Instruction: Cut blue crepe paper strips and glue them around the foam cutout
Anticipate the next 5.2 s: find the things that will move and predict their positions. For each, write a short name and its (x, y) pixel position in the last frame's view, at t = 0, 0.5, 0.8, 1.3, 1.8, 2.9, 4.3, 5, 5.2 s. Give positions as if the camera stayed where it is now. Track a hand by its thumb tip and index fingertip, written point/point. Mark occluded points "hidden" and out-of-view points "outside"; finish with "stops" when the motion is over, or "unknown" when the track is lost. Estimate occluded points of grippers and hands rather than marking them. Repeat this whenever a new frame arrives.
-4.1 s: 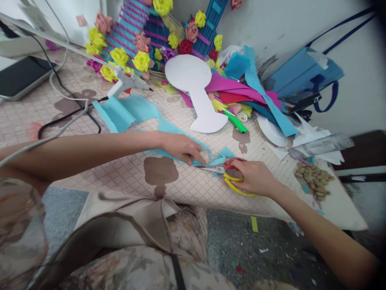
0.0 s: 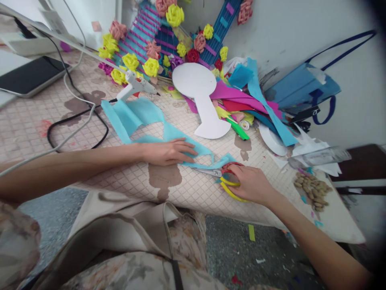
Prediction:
red and yellow handled scissors: (221, 174) (230, 176) (229, 176) (228, 175) (227, 175) (224, 174) (220, 173) stops
left hand: (182, 161)/(196, 165) (196, 163)/(206, 167) (195, 165)/(203, 167) unknown
right hand: (224, 183)/(228, 173) (234, 184)/(237, 175) (232, 184)/(236, 175) (233, 183)/(237, 174) (230, 184)/(234, 174) (228, 183)/(232, 172) (221, 185)/(228, 171) stops

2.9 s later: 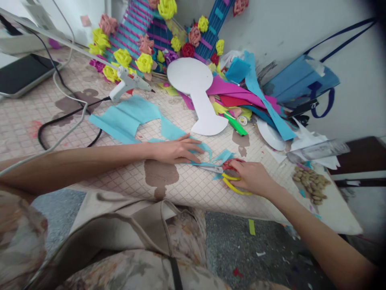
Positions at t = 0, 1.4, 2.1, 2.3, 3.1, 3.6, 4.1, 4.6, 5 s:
left hand: (191, 163)/(201, 166) (191, 162)/(201, 165) (175, 155)/(180, 150) (170, 157)/(171, 158) (185, 159)/(186, 156) (181, 160)/(194, 164) stops

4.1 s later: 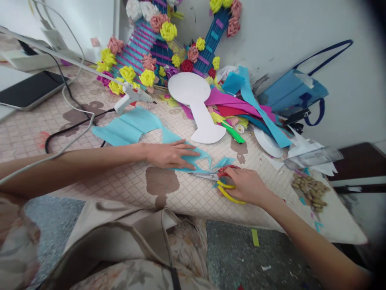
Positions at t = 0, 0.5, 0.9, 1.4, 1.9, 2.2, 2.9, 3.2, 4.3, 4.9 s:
red and yellow handled scissors: (218, 178) (216, 178) (217, 178) (214, 178) (212, 177) (211, 177) (207, 176) (208, 176) (202, 175) (208, 180)
right hand: (220, 187)/(226, 176) (220, 188)/(225, 175) (219, 189)/(224, 176) (219, 187)/(222, 175) (216, 186)/(219, 175) (216, 186)/(220, 175) (210, 186)/(215, 173) (211, 186)/(215, 173) (206, 186)/(208, 173) (211, 189)/(214, 177)

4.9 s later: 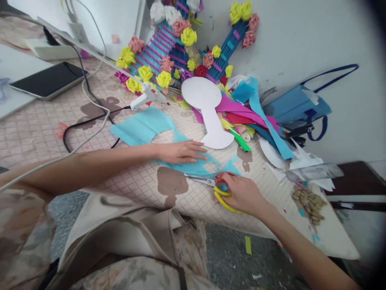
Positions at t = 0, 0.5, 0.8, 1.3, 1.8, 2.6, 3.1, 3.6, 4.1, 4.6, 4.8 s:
red and yellow handled scissors: (214, 184) (225, 180) (209, 178) (218, 175) (244, 174) (230, 188) (231, 186) (235, 187) (236, 192) (235, 197) (234, 197)
light blue crepe paper sheet: (177, 138) (178, 142) (178, 142) (177, 142) (183, 148) (184, 151) (183, 151) (181, 143) (180, 144) (177, 164) (187, 148)
left hand: (195, 162)/(208, 162) (161, 160)/(171, 155) (144, 153)/(158, 152) (142, 149)/(147, 150) (159, 172)/(164, 163) (178, 173)/(185, 169) (171, 175)/(176, 172) (189, 166)/(186, 160) (206, 169)/(208, 169) (193, 156)/(193, 159) (185, 169)/(189, 163)
right hand: (217, 194)/(221, 182) (228, 188)/(230, 180) (215, 180)/(213, 174) (229, 177)/(224, 173) (246, 179)/(247, 172) (232, 195)/(235, 185) (234, 193)/(237, 184) (237, 194)/(239, 184) (240, 199)/(241, 190) (241, 204)/(242, 195) (240, 203)/(242, 194)

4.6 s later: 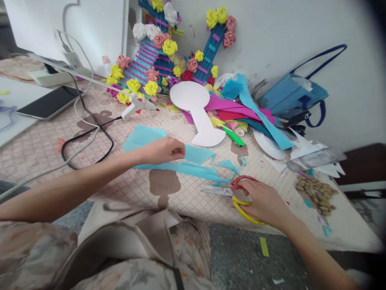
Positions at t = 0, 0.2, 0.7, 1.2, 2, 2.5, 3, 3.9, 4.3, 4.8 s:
red and yellow handled scissors: (231, 193) (230, 192) (226, 189) (238, 197) (236, 193) (229, 192) stops
light blue crepe paper sheet: (167, 165) (175, 149) (172, 149) stops
left hand: (182, 156)/(182, 159) (175, 169)/(179, 163) (174, 166)/(173, 170) (169, 181)/(176, 185) (182, 184)/(192, 193) (182, 185)/(194, 189) (173, 180)/(186, 184) (158, 177)/(166, 178) (177, 183)/(179, 192) (186, 183)/(201, 188)
right hand: (237, 199)/(238, 190) (236, 199)/(237, 189) (230, 195)/(232, 185) (243, 203)/(245, 194) (239, 201)/(242, 191) (232, 200)/(235, 190) (231, 201)/(236, 191) (231, 200)/(235, 189) stops

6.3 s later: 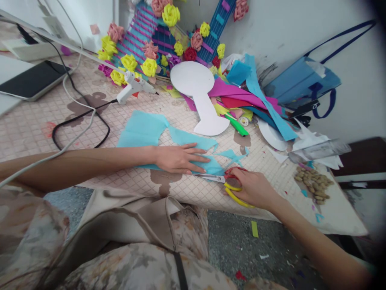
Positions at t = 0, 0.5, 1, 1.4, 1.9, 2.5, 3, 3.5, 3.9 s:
right hand: (226, 188)/(230, 177) (225, 190)/(230, 177) (222, 190)/(228, 176) (222, 191)/(228, 176) (220, 191)/(226, 177) (221, 192)/(227, 178) (220, 191)/(226, 179) (220, 192)/(227, 179) (218, 188)/(224, 177)

